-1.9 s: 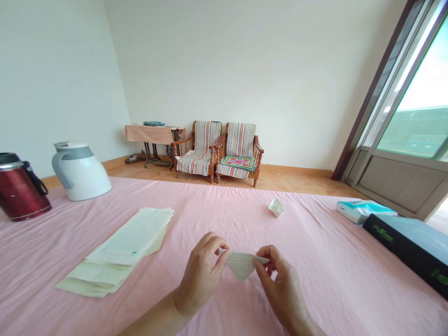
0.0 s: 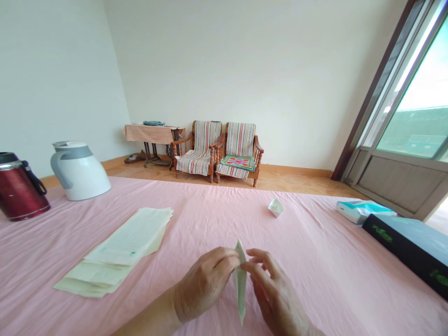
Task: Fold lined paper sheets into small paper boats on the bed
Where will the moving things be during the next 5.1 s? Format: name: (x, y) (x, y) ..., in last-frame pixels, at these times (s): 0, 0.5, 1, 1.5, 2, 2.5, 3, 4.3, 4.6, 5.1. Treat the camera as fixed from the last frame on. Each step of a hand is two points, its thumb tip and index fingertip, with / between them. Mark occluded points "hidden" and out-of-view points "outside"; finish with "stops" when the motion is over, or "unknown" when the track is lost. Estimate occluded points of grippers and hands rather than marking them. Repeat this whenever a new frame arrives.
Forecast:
folded lined paper sheet: (241, 281) (242, 281) (239, 284) (241, 280) (240, 261) (241, 267) (243, 264) (247, 270) (247, 271) (249, 274)
left hand: (234, 269)/(245, 269) (233, 267)/(238, 273) (236, 273)/(236, 279) (236, 277)/(234, 281) (238, 273)/(237, 276) (230, 274)/(234, 254) (238, 277)/(244, 282) (236, 280)/(248, 275) (239, 279)/(249, 280) (243, 279)/(248, 283)
right hand: (261, 276)/(243, 273) (260, 271)/(251, 278) (256, 277)/(244, 287) (256, 283)/(247, 290) (247, 280)/(243, 282) (249, 265)/(255, 275) (251, 267)/(251, 260) (247, 247)/(245, 256) (246, 248)/(246, 256) (245, 250)/(246, 257)

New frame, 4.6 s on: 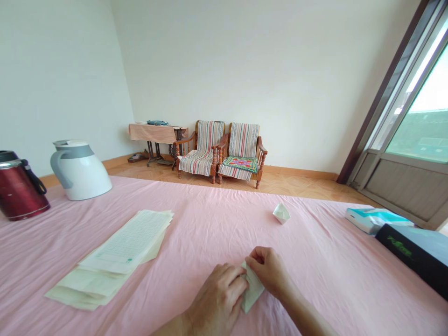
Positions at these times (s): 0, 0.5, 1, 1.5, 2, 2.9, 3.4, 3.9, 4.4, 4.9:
folded lined paper sheet: (252, 286) (253, 289) (245, 287) (244, 294) (244, 292) (244, 292) (245, 291) (244, 290) (246, 299) (244, 301)
left hand: (243, 295)/(254, 297) (248, 295)/(253, 300) (235, 284)/(243, 265) (236, 283)/(242, 279) (245, 318)/(254, 325) (247, 325)/(247, 330) outside/(256, 323) unknown
right hand: (250, 258)/(251, 268) (249, 261)/(250, 269) (250, 272)/(249, 274) (250, 275)/(247, 277) (250, 276)/(247, 277) (252, 279)/(249, 283) (248, 268)/(250, 282) (250, 272)/(242, 266) (250, 274)/(241, 269) (254, 303)/(242, 283)

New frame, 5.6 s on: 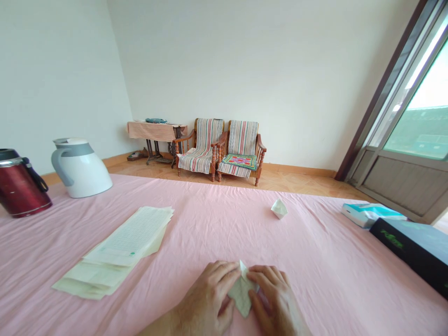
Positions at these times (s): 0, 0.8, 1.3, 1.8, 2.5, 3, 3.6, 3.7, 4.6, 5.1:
left hand: (229, 300)/(249, 274) (242, 266)/(251, 273) (240, 266)/(246, 276) (237, 265)/(241, 273) (236, 266)/(241, 271) (235, 268)/(242, 273) (235, 263)/(243, 260) (232, 260)/(238, 264) (238, 312)/(247, 308) outside/(246, 323)
right hand: (254, 292)/(244, 282) (255, 291)/(243, 281) (254, 291)/(244, 283) (254, 291)/(244, 283) (253, 290)/(245, 283) (254, 290)/(244, 284) (253, 290)/(245, 285) (254, 290)/(245, 284) (258, 305)/(244, 294) outside/(239, 311)

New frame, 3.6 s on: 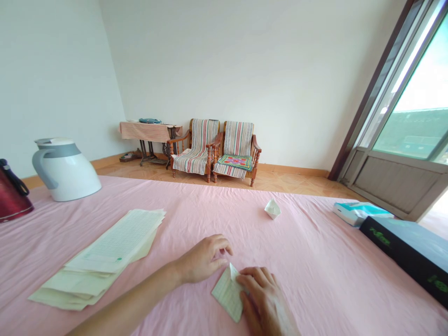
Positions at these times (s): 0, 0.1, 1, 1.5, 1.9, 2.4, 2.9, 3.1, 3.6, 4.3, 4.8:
folded lined paper sheet: (229, 293) (229, 294) (234, 292) (234, 289) (235, 293) (228, 294) (229, 298) (230, 297) (232, 292) (238, 304) (244, 292)
left hand: (227, 266)/(234, 263) (224, 263)/(229, 267) (228, 318)/(237, 313) outside/(235, 328) outside/(236, 330) outside/(238, 332) outside/(236, 298) outside/(234, 303) (225, 302)/(223, 296) (231, 285)/(235, 284) (240, 288)/(240, 271)
right hand: (245, 293)/(236, 288) (245, 293)/(236, 288) (248, 309)/(234, 298) outside/(229, 316) outside/(238, 333) (228, 316)/(222, 279) (225, 314)/(224, 277) (223, 311)/(224, 277) (232, 305)/(236, 272) (246, 295)/(243, 272) (248, 284)/(247, 281)

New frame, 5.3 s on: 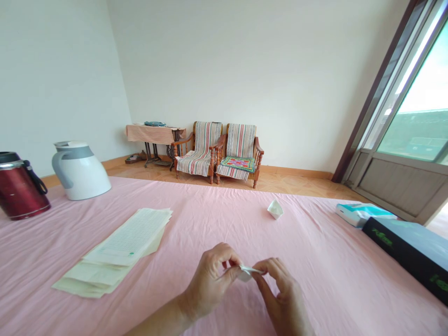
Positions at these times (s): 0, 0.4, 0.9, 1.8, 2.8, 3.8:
left hand: (243, 268)/(244, 275) (245, 286)/(243, 296) (239, 288)/(239, 281) (234, 273)/(234, 279) (231, 267)/(234, 265) (229, 266)/(235, 264)
right hand: (258, 274)/(255, 279) (267, 279)/(252, 274) (251, 290)/(243, 272) (252, 268)/(251, 274) (255, 260)/(255, 271) (257, 264)/(258, 273)

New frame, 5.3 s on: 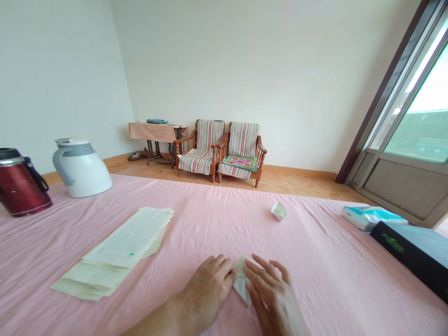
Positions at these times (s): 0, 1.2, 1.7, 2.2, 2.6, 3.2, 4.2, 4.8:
folded lined paper sheet: (242, 281) (244, 280) (245, 280) (249, 268) (239, 274) (240, 290) (242, 279) (242, 279)
left hand: (230, 282)/(238, 285) (226, 291)/(232, 290) (223, 290)/(232, 293) (225, 286)/(236, 289) (233, 281)/(239, 283) (228, 297)/(237, 289) (233, 279)/(229, 295) (232, 284)/(226, 291)
right hand: (251, 283)/(240, 270) (242, 301)/(252, 273) (260, 276)/(257, 272) (255, 264)/(256, 278) (254, 283)/(240, 275) (258, 291)/(253, 300) (255, 279)/(257, 292) (257, 277)/(258, 289)

